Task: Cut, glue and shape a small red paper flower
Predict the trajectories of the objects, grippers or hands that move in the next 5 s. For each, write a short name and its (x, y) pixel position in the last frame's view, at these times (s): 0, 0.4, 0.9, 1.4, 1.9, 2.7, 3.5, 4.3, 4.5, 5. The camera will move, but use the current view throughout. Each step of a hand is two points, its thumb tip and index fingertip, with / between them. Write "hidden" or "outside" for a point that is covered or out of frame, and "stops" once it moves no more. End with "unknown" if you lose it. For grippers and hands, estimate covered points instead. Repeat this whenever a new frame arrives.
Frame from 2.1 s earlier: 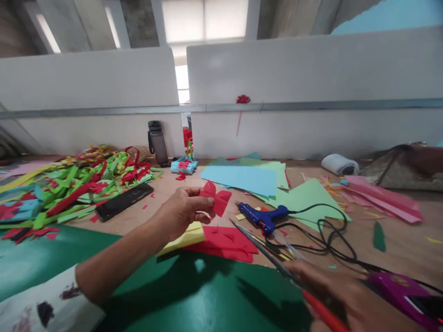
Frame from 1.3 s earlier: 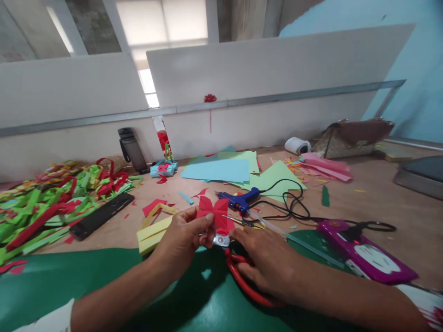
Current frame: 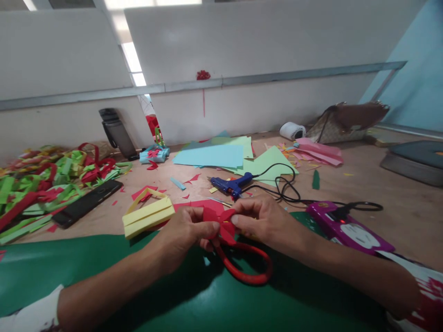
red paper flower: (221, 224) (223, 224) (215, 211) (221, 218) (214, 209) (173, 190) (201, 216) (219, 254) stops
scissors with red and yellow handles: (235, 249) (235, 249) (235, 249) (235, 249) (235, 249) (224, 225) (190, 188) stops
left hand: (225, 227)/(225, 230) (224, 227)/(224, 230) (220, 214)/(220, 216) (225, 219)/(222, 225) (220, 210)/(214, 215) (178, 188)/(172, 191) (199, 215)/(198, 221) (213, 276)/(214, 278) (214, 275)/(215, 279) (213, 272)/(212, 282)
right hand: (232, 220)/(229, 229) (237, 221)/(234, 227) (228, 205)/(231, 217) (229, 222)/(231, 228) (239, 201)/(235, 200) (239, 232)/(228, 214) (204, 197)/(210, 210) (224, 241)/(229, 251) (233, 211)/(234, 214) (245, 194)/(247, 187)

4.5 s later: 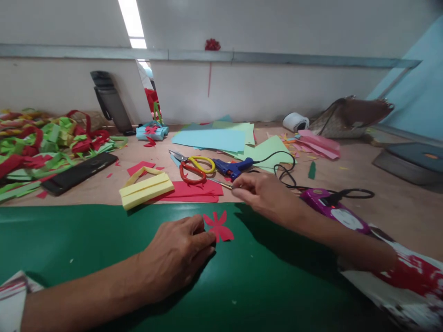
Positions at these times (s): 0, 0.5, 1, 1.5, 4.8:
red paper flower: (218, 227) (218, 228) (219, 228) (218, 228) (210, 217)
left hand: (212, 245)/(211, 249) (211, 243)/(209, 251) (210, 243)/(208, 253) (211, 244)/(213, 249) (208, 236)/(208, 239)
right hand: (234, 191)/(234, 194) (246, 177)/(248, 171) (237, 177)/(236, 168) (236, 174)/(235, 164) unknown

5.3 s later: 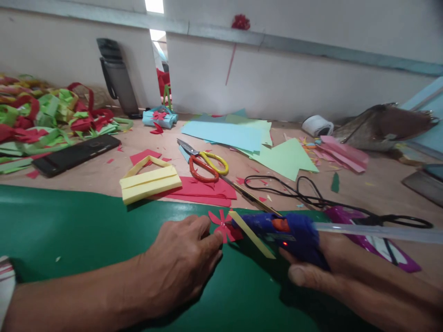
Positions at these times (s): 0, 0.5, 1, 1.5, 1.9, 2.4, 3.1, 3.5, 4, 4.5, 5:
red paper flower: (224, 226) (224, 225) (224, 227) (211, 224) (212, 224) stops
blue hot glue gun: hidden hidden (307, 172) (264, 170) (250, 166) (239, 153) (240, 160) stops
left hand: (219, 249)/(217, 251) (219, 248)/(216, 252) (218, 249)/(214, 252) (203, 238)/(199, 244) (204, 238)/(203, 244) (204, 238)/(201, 246) (205, 240)/(203, 244) (204, 239)/(201, 245) (203, 240)/(203, 247) (205, 241)/(204, 248) (204, 243)/(206, 246)

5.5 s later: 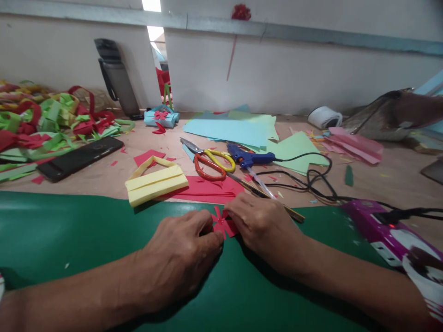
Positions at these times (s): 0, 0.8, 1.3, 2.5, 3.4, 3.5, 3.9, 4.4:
left hand: (216, 244)/(215, 249) (215, 243)/(209, 251) (215, 243)/(209, 251) (212, 244)/(209, 251) (218, 206)/(223, 216) (214, 205)/(223, 221) (211, 207)/(223, 223) (211, 210)/(225, 222)
right hand: (235, 212)/(231, 221) (233, 222)/(228, 223) (232, 223)/(227, 220) (231, 222)/(228, 220) (238, 222)/(232, 223) (238, 222)/(231, 222) (240, 222)/(232, 223) (247, 237)/(248, 231)

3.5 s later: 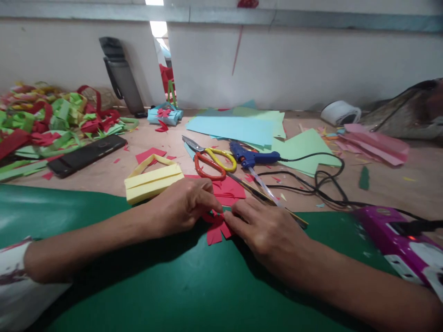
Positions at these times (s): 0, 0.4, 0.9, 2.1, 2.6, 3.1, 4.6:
red paper flower: (217, 226) (219, 227) (221, 228) (213, 225) (215, 214) (221, 219) (225, 224)
left hand: (209, 206)/(218, 223) (208, 208)/(219, 225) (208, 210)/(221, 224) (207, 214)/(221, 227) (205, 223)/(213, 228) (211, 233)/(215, 229) (220, 258)/(222, 249)
right hand: (234, 224)/(227, 224) (236, 224)/(228, 225) (243, 241)/(244, 234) (223, 222)/(236, 233) (225, 221)/(239, 232) (233, 219)/(241, 234) (234, 217)/(242, 229)

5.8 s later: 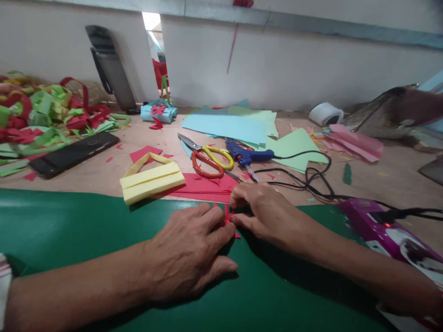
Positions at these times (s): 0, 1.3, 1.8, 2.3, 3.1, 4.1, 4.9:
left hand: (240, 269)/(232, 240) (241, 264)/(228, 243) (239, 264)/(231, 242) (209, 214)/(215, 212) (203, 210)/(218, 192) (216, 228)/(213, 237) (223, 239)/(220, 241)
right hand: (237, 215)/(237, 212) (233, 210)/(236, 219) (246, 220)/(247, 234) (251, 243)/(240, 240) (271, 233)/(246, 234) (243, 236)/(239, 229) (239, 231)/(239, 240)

